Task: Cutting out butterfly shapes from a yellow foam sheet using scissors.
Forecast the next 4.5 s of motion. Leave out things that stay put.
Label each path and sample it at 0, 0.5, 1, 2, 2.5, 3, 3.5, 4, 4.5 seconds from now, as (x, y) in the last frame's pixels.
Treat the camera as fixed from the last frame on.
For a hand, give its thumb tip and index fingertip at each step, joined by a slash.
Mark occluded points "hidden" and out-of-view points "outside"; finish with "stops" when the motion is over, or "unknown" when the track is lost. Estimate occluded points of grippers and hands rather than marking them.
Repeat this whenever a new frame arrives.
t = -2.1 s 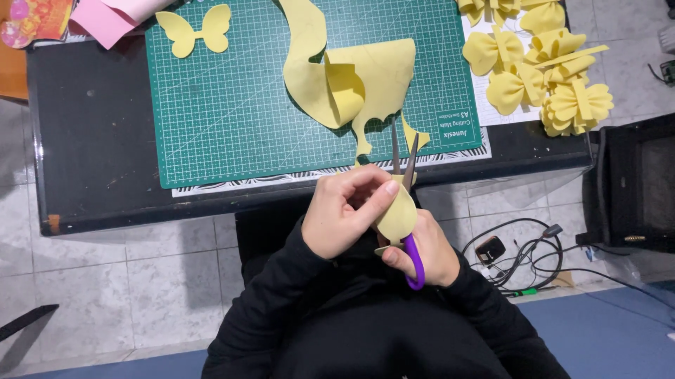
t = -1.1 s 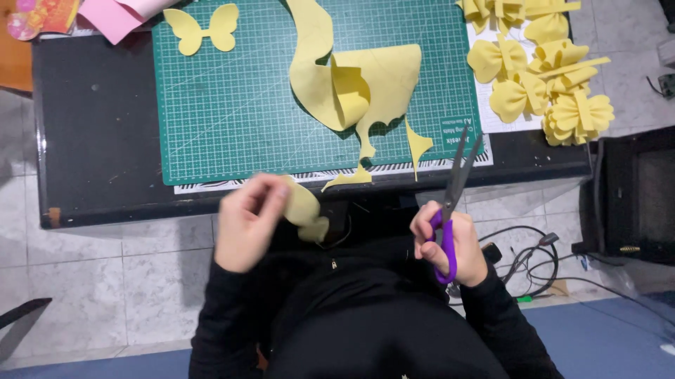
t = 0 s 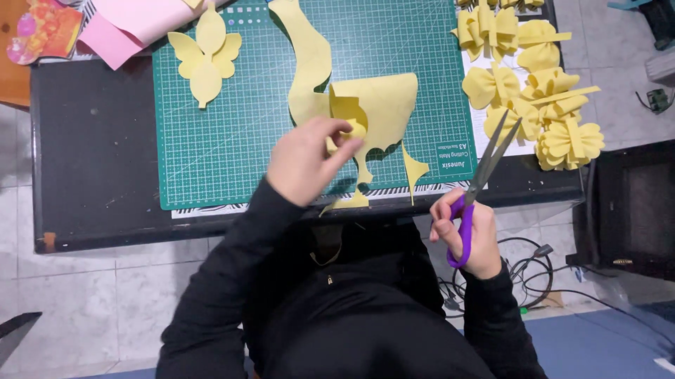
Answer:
purple-handled scissors: (471, 196) (447, 194) (467, 174) (486, 158) (550, 181) (403, 228) (406, 219) (411, 219) (412, 222)
yellow foam sheet: (356, 105) (380, 106) (380, 121) (371, 125) (350, 115) (348, 131) (361, 149) (364, 163) (365, 174)
left hand: (357, 138)/(345, 127) (387, 117)/(374, 116) (372, 126)/(370, 124) (368, 150)/(369, 116) (394, 134)/(376, 108) (394, 140)/(369, 118) (401, 161)/(385, 155) (394, 177)/(394, 186) (398, 186)/(398, 205)
right hand: (435, 219)/(444, 224) (410, 219)/(425, 223) (421, 192)/(433, 201) (430, 196)/(452, 187) (528, 156)/(515, 166) (404, 265)/(377, 254) (407, 252)/(379, 245) (410, 255)/(378, 243) (404, 258)/(379, 248)

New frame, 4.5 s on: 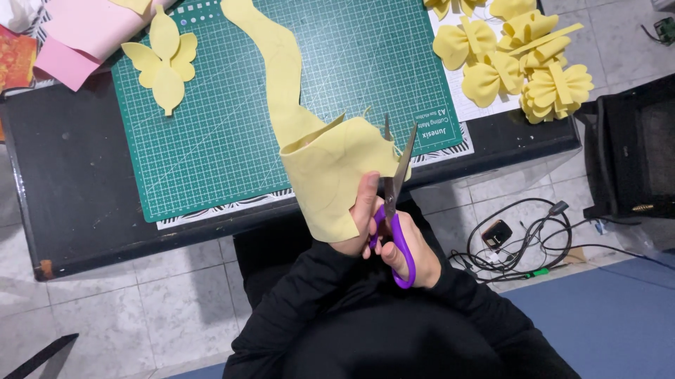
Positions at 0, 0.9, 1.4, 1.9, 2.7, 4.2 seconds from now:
purple-handled scissors: (391, 208) (393, 212) (393, 213) (399, 207) (403, 212) (413, 215)
left hand: (370, 174)/(374, 193) (371, 180)/(358, 166) (375, 181)/(339, 156) (377, 184)/(310, 141) (387, 184)/(309, 119) (378, 187)/(334, 106)
right hand: (383, 249)/(365, 239) (374, 255)/(376, 247) (369, 255)/(380, 249) (386, 259)/(379, 237) (387, 261)/(397, 251) (404, 269)/(425, 250)

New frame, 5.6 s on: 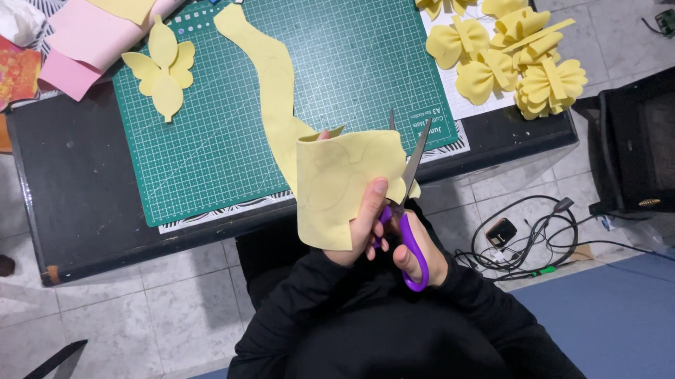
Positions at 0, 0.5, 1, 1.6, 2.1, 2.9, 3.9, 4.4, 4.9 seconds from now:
purple-handled scissors: (401, 213) (403, 210) (405, 206) (413, 210) (415, 207) (421, 206) stops
yellow foam sheet: (337, 177) (334, 175) (331, 174) (328, 171) (328, 171) (330, 171) (342, 176) (349, 184) (368, 197)
left hand: (382, 185)/(329, 136) (378, 180)/(312, 125) (378, 183)/(313, 118) (379, 189)/(326, 114) (379, 192)/(338, 118) (383, 197)/(346, 120) (390, 199)/(345, 129) (391, 299)/(389, 220) (393, 176)/(384, 163)
right hand: (394, 258)/(371, 236) (397, 254)/(390, 245) (405, 259)/(393, 235) (405, 261)/(417, 241) (416, 264)/(425, 236) (421, 264)/(443, 236) (419, 264)/(426, 236) (403, 263)/(405, 235) (416, 270)/(407, 238)

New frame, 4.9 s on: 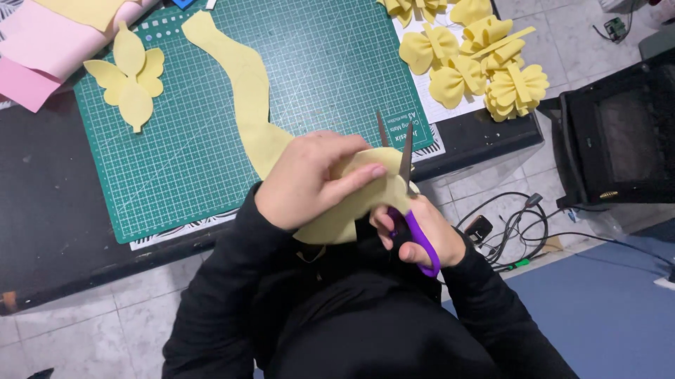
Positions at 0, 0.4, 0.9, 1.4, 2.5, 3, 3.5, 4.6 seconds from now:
yellow foam sheet: (353, 195) (357, 197) (358, 196) (367, 199) (366, 196) (365, 197) (363, 199) (355, 204)
left hand: (378, 173)/(368, 161) (379, 166)/(388, 144) (383, 165)/(377, 161) (389, 162)/(382, 162) (389, 163)/(394, 146) (390, 164)/(388, 104) (391, 162)/(388, 164) (386, 171)/(381, 165)
right hand: (403, 265)/(392, 235) (401, 254)/(377, 232) (391, 242)/(373, 235) (381, 228)/(353, 187) (385, 235)/(383, 232) (392, 236)/(378, 222) (388, 234)/(378, 212) (405, 244)/(410, 241)

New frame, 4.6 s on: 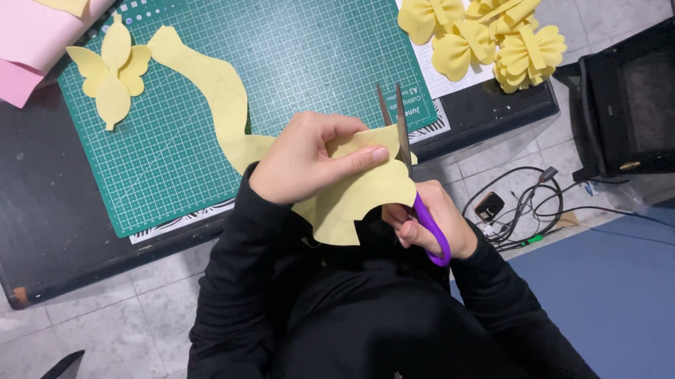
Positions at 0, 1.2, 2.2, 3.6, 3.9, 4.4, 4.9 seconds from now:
purple-handled scissors: (412, 189) (404, 189) (414, 182) (425, 184) (423, 181) (430, 189) (432, 187)
yellow foam sheet: (348, 189) (336, 160) (334, 150) (328, 130) (328, 122) (332, 116) (338, 106)
left hand: (379, 153)/(374, 146) (386, 148)/(370, 168) (391, 160)/(380, 144) (402, 165)/(367, 125) (400, 173)/(365, 124) (392, 170)/(368, 121) (390, 166)/(374, 141)
right hand: (402, 229)/(409, 225) (381, 228)/(381, 221) (397, 229)/(403, 220) (410, 247)/(417, 224) (418, 250)/(413, 215) (420, 253)/(433, 225) (420, 251)/(431, 222)

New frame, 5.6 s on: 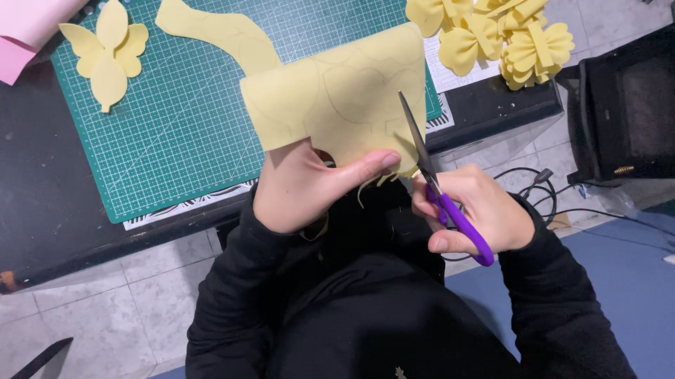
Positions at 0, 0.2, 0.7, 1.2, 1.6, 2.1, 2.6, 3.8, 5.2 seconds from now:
purple-handled scissors: (433, 183) (433, 183) (430, 181) (430, 180) (420, 181) (420, 183) (415, 179) (416, 178) (391, 206)
yellow foam sheet: (346, 97) (345, 95) (345, 97) (345, 105) (343, 110) (342, 113) (346, 118) (351, 119) (336, 132)
left hand: (386, 161)/(366, 118) (383, 158)/(365, 116) (380, 160)/(365, 121) (374, 165)/(355, 138) (367, 171)/(341, 163) (361, 181)/(350, 157) (363, 184)/(349, 156) (364, 183)/(333, 168) (365, 175)/(339, 149)
right hand: (424, 249)/(437, 217) (424, 247)/(439, 216) (427, 247)/(443, 213) (431, 251)/(446, 214) (427, 252)/(440, 207) (432, 253)/(451, 206) (434, 251)/(450, 199) (437, 245)/(453, 198) (388, 264)/(367, 223)

